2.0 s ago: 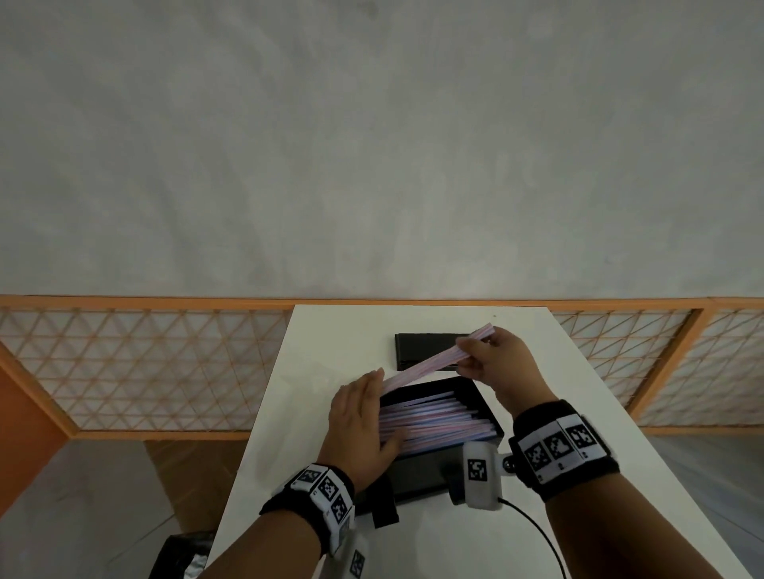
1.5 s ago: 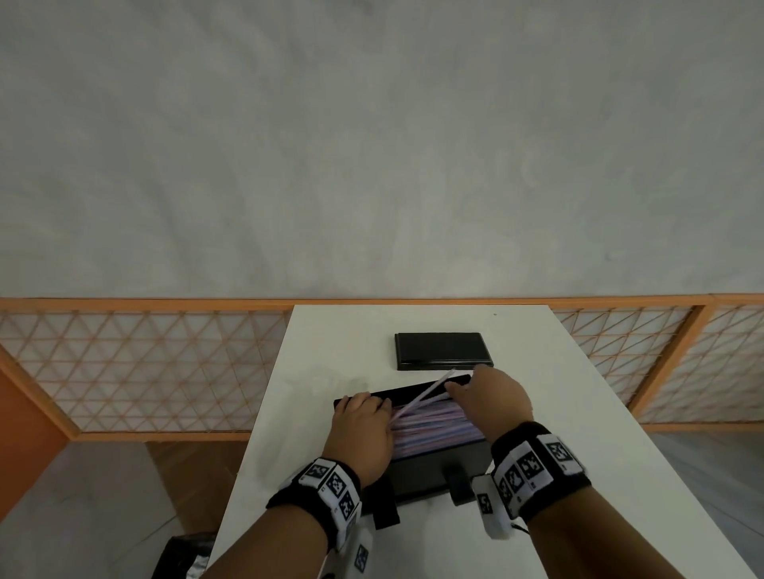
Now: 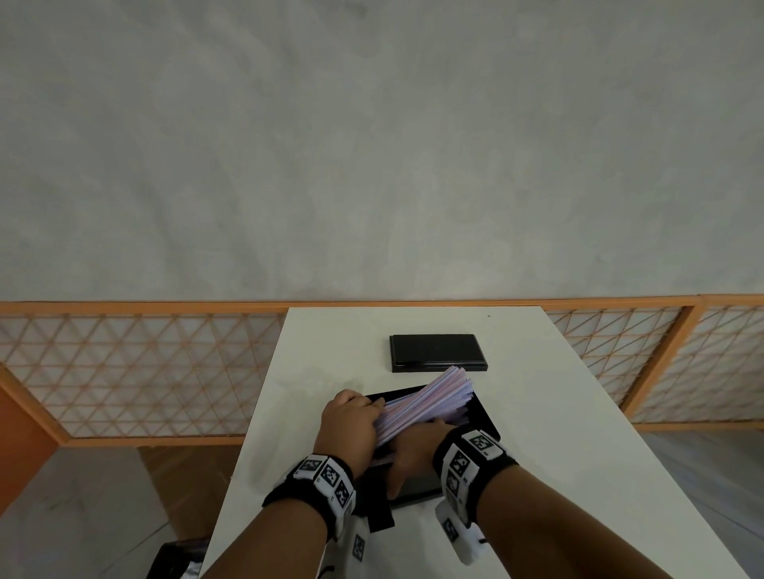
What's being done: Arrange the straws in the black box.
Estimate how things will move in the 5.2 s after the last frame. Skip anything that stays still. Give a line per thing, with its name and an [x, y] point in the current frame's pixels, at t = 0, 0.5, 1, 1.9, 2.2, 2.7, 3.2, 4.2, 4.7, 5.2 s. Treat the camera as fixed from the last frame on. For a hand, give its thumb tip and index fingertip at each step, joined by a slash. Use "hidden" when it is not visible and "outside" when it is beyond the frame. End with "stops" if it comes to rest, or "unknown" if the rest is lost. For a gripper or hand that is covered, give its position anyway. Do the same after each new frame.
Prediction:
bunch of pastel straws: [421, 406] [422, 412] [421, 407] [417, 397] [417, 396] [417, 394] [422, 397] [404, 429] [410, 433] [426, 424]
left hand: [372, 445]/[387, 424] [379, 414]/[383, 391] [382, 433]/[382, 418] [367, 431]/[375, 425] [372, 425]/[376, 423] [371, 414]/[379, 410] [376, 418]/[381, 409] [349, 442]/[342, 427] [337, 424]/[336, 401] [393, 432]/[390, 398]
right hand: [387, 495]/[377, 449] [413, 481]/[417, 455] [402, 468]/[400, 444] [367, 487]/[360, 442] [366, 487]/[357, 447] [365, 466]/[356, 442] [363, 468]/[375, 440] [459, 418]/[470, 412] [488, 424]/[482, 440] [392, 486]/[393, 469]

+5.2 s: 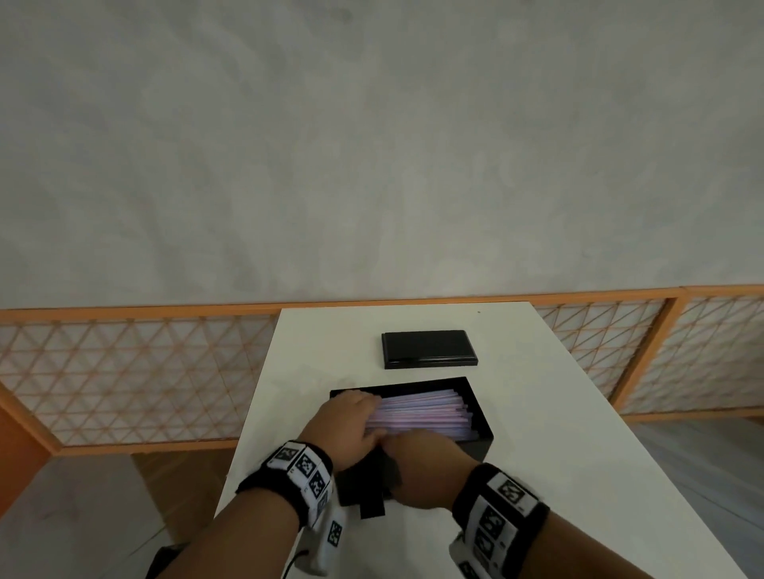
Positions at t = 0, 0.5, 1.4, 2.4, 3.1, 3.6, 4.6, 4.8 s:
bunch of pastel straws: [415, 414] [419, 398] [419, 394] [401, 414] [404, 414] [413, 414] [398, 413] [395, 409]
left hand: [385, 424]/[381, 392] [378, 410]/[380, 391] [372, 401]/[380, 379] [379, 416]/[384, 386] [382, 429]/[389, 392] [377, 417]/[390, 393] [354, 395]/[372, 371] [369, 394]/[376, 382]
right hand: [384, 475]/[385, 460] [362, 482]/[363, 448] [354, 474]/[356, 446] [419, 406]/[415, 393] [422, 418]/[432, 390] [418, 499]/[411, 479] [436, 421]/[434, 420] [398, 428]/[410, 415]

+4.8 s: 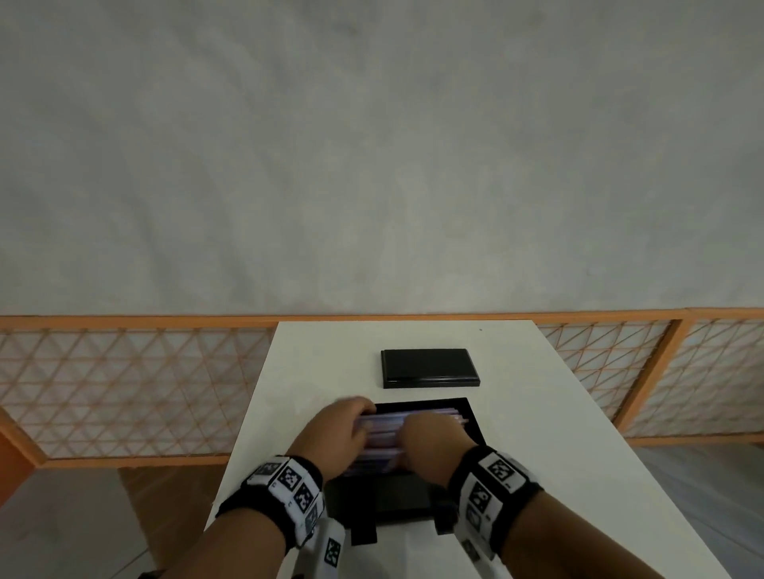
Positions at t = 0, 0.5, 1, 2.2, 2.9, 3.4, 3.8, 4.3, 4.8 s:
bunch of pastel straws: [394, 436] [413, 428] [413, 426] [405, 440] [398, 447] [412, 448] [410, 446] [414, 450] [414, 439]
left hand: [367, 419]/[375, 406] [368, 433]/[374, 427] [371, 429]/[378, 428] [386, 463]/[381, 424] [353, 456]/[355, 430] [352, 430]/[355, 406] [374, 455]/[382, 431] [367, 432]/[371, 411] [368, 451]/[383, 427]
right hand: [397, 456]/[409, 442] [355, 515]/[370, 483] [346, 513]/[347, 480] [395, 477]/[403, 430] [424, 494]/[421, 440] [474, 425]/[455, 416] [443, 485]/[441, 471] [465, 406]/[457, 411] [395, 519]/[412, 502]

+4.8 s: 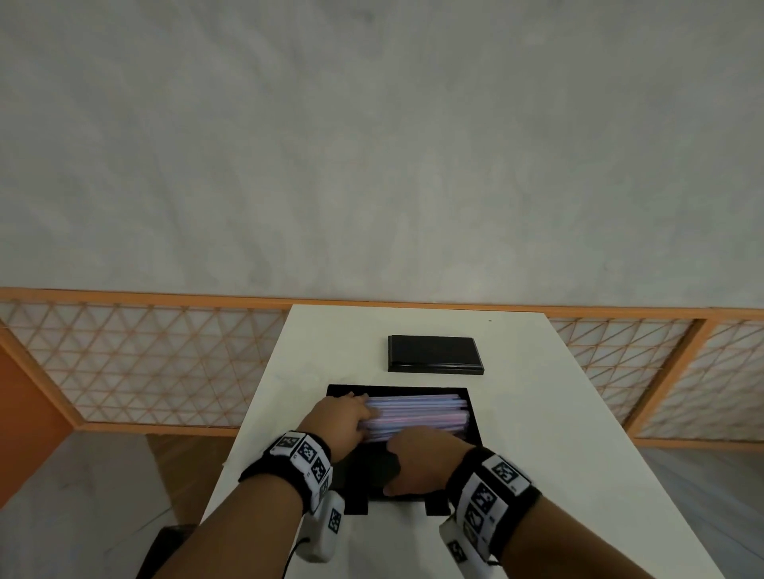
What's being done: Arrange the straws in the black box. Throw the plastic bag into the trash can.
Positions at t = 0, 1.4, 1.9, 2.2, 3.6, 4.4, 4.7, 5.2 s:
black box: [401, 445] [401, 445] [401, 445] [401, 445] [414, 441] [411, 432] [437, 407] [443, 393]
bunch of pastel straws: [408, 417] [412, 408] [396, 423] [399, 423] [414, 433] [410, 423] [433, 390] [423, 374]
left hand: [365, 425]/[381, 405] [367, 411]/[388, 399] [364, 422]/[370, 409] [362, 426]/[368, 415] [341, 423]/[339, 386] [342, 412]/[339, 383] [299, 433]/[306, 423] unknown
right hand: [384, 488]/[402, 474] [368, 450]/[372, 430] [440, 433]/[430, 431] [445, 438]/[436, 439] [492, 416]/[489, 425] [485, 404]/[485, 410] [501, 372]/[505, 386] unknown

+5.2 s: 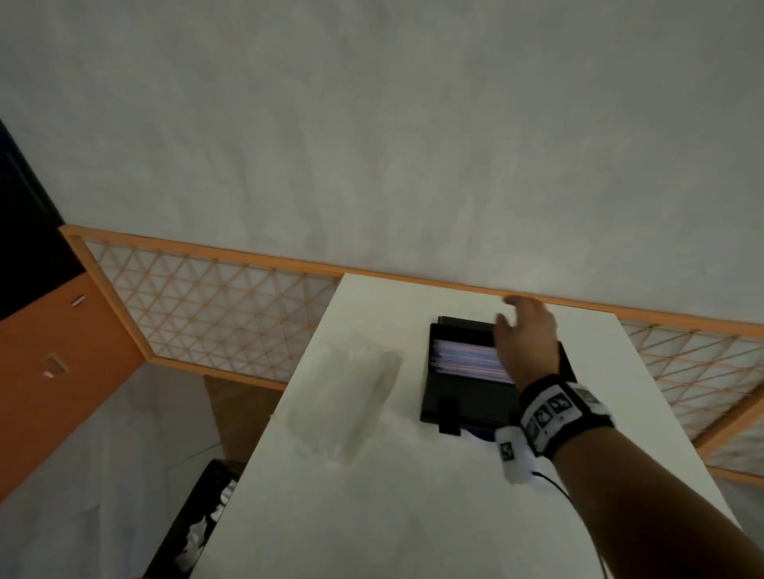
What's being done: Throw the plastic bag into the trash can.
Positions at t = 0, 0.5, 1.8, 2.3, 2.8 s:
clear plastic bag: [341, 398] hidden outside [90, 518] [176, 488]

